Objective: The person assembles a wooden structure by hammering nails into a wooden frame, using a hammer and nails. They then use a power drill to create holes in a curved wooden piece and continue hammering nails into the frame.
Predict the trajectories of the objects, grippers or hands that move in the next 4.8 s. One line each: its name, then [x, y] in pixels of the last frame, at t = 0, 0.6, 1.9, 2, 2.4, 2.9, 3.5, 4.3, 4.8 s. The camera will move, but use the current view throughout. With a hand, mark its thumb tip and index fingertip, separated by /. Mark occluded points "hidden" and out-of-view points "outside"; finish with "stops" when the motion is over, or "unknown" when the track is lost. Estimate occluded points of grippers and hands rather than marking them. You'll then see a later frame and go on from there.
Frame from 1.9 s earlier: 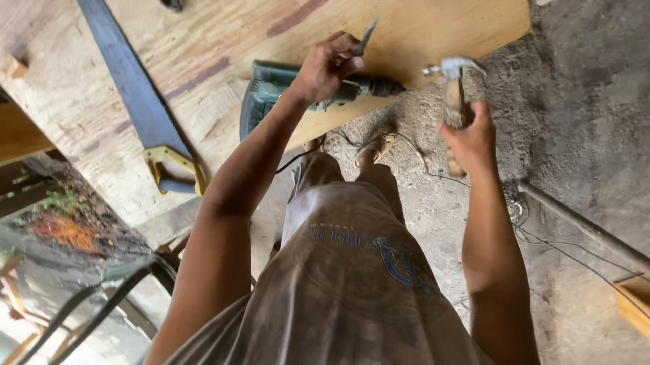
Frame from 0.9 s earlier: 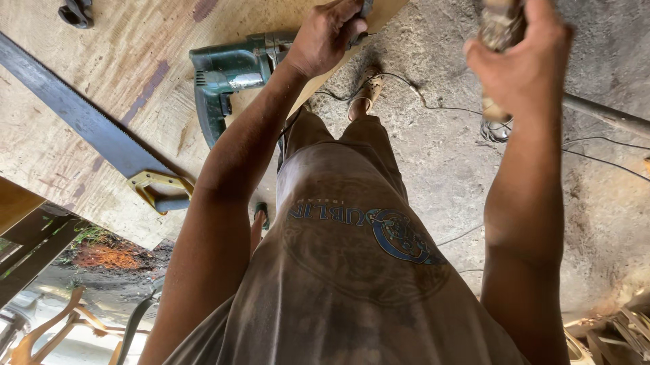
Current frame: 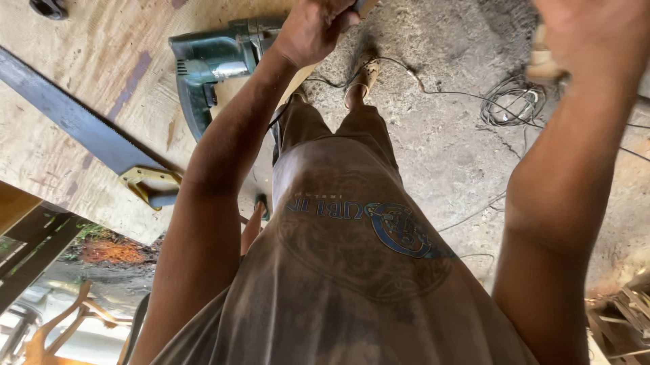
claw hammer with wrapped wooden handle: [543, 51] [520, 32] [477, 40] [534, 46] [495, 74] [464, 87] outside outside outside
thin tapered metal file: [357, 5] hidden [392, 9] [386, 24] [382, 10] outside outside outside outside
left hand: [354, 24]/[352, 15] [353, 21]/[356, 10] [360, 35]/[363, 22] [362, 38]/[360, 27] [353, 37]/[349, 34] outside outside outside outside
right hand: [458, 34]/[463, 17] [484, 39]/[504, 12] [465, 69]/[479, 20] [489, 61]/outside [453, 93]/[494, 31] [439, 107]/[464, 55] outside [472, 24]/outside [460, 19]/outside

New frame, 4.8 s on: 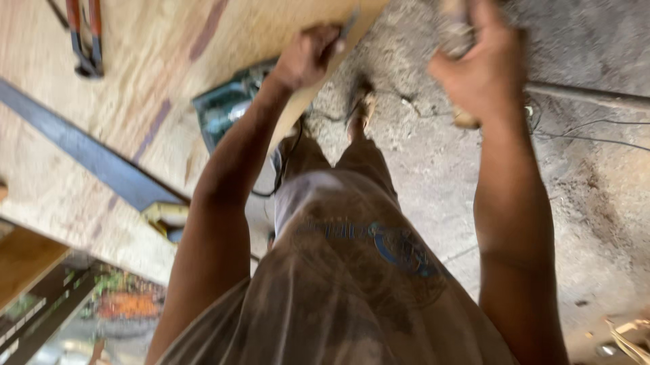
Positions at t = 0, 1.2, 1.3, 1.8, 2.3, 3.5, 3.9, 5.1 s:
claw hammer with wrapped wooden handle: [457, 35] [382, 4] outside stops
green power drill: [232, 101] [284, 123] [283, 121] [289, 130] [271, 120] [310, 127] [300, 121] [290, 112]
thin tapered metal file: [347, 26] hidden hidden hidden hidden outside stops
thin metal nail: hidden [376, 68] [377, 68] [387, 70] [385, 43] hidden hidden hidden
left hand: [340, 41]/[340, 34] [365, 76]/[345, 55] [366, 76]/[346, 61] [368, 78]/[360, 68] [369, 56]/[364, 38] [389, 45]/[378, 44] [384, 43]/[371, 42] [368, 24]/[346, 22]
right hand: [435, 66]/[449, 8] [383, 40]/[370, 13] [379, 61]/[375, 53] [393, 67]/[395, 63] [395, 42]/[396, 46] unknown

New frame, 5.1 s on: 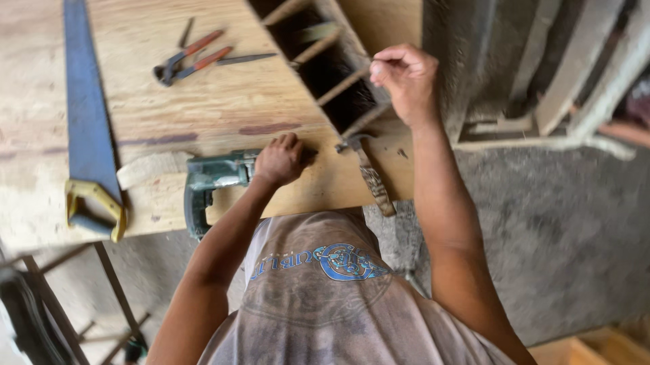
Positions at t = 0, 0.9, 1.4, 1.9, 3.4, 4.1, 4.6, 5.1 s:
green power drill: [225, 170] [279, 140] [291, 132] [236, 128] [248, 161] stops
thin dark drill bit: [372, 63] [397, 266] [398, 265] hidden hidden hidden hidden hidden
left hand: [313, 161]/[301, 151] [326, 146]/[328, 139] [334, 144]/[339, 133] [301, 143]/[318, 118] [324, 162]/[317, 147] [326, 158]/[315, 145] stops
right hand: [376, 67]/[378, 63] [398, 271]/[395, 273] [395, 270]/[394, 272] [372, 240]/[367, 237] unknown

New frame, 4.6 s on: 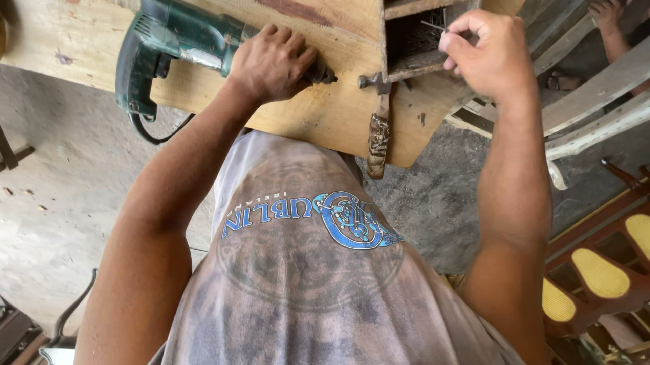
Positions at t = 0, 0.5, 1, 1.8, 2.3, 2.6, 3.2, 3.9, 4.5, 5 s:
green power drill: [193, 39] [190, 44] [191, 43] [195, 43] [202, 40] [215, 41] [233, 41] [225, 39] [225, 36] [225, 33]
thin metal nail: [435, 26] [446, 38] [456, 37] hidden hidden hidden hidden hidden hidden hidden
long metal nail: hidden hidden hidden hidden [445, 56] [418, 64] [366, 78] [362, 75] stops
left hand: [313, 87]/[305, 54] [312, 83]/[302, 54] [311, 79]/[303, 52] [316, 81]/[304, 52] [319, 77]/[314, 48] [322, 68]/[323, 53] [332, 81]/[333, 48] [332, 84]/[353, 46] [336, 79]/[342, 55] [337, 82]/[340, 53]
right hand: [440, 37]/[440, 41] [451, 50]/[445, 50] [457, 35]/[451, 35] [421, 32]/[421, 38] [445, 64]/[446, 57] [421, 71]/[428, 50] [375, 81]/[381, 77] [368, 79]/[374, 77] stops

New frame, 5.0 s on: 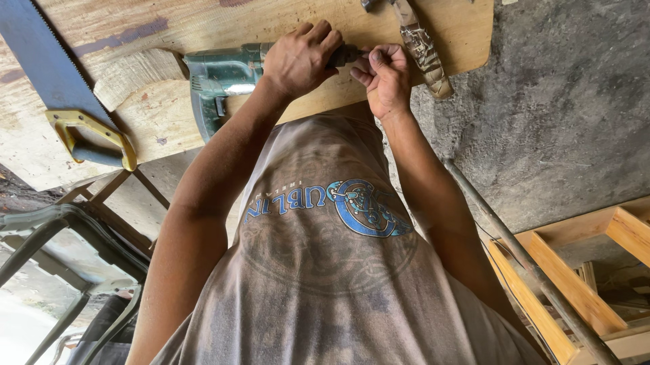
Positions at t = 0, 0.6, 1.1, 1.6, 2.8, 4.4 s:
green power drill: [230, 73] [227, 78] [235, 79] [242, 123] [222, 139] [222, 139]
long metal nail: [367, 55] [365, 54] [417, 46] hidden hidden hidden
left hand: [341, 70]/[333, 41] [347, 64]/[338, 44] [355, 65]/[351, 43] [338, 116]/[325, 75] [314, 86]/[309, 88] [215, 126]/[218, 116]
right hand: [375, 53]/[378, 51] [377, 54]/[382, 50] [418, 44]/[426, 36] outside outside outside

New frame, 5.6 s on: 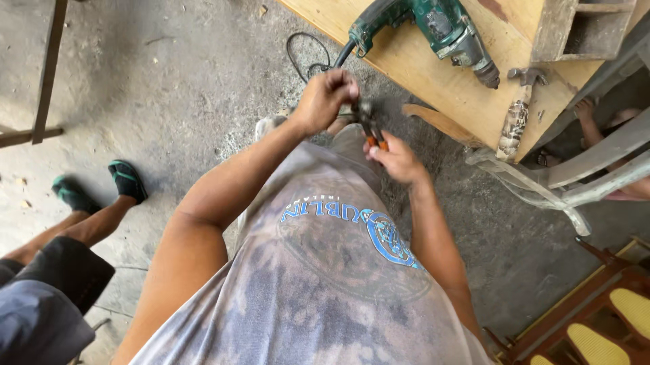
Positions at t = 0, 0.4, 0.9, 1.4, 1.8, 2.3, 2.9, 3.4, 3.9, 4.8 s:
orange-handled pincers: [370, 129] [362, 166] [363, 164] [369, 153] [392, 152] [386, 150] [376, 168] [375, 171] [377, 165] [386, 153]
long metal nail: hidden hidden hidden [358, 132] [383, 123] [379, 123] hidden hidden hidden hidden
left hand: [355, 91]/[354, 96] [352, 138]/[351, 138] [351, 139]/[348, 141] [359, 125]/[357, 129] [381, 113]/[379, 117] [378, 116]/[376, 120] [362, 150]/[361, 151] [357, 168]/[351, 166] [368, 164]/[357, 157] [362, 152]/[365, 148]
right hand: [372, 154]/[366, 136] [358, 179]/[367, 179] [363, 176]/[371, 178] [374, 170]/[375, 172] [393, 165]/[378, 155] [386, 165]/[376, 160] [374, 182]/[380, 180] [390, 180]/[390, 177] [388, 171]/[392, 168] [399, 163]/[406, 159]

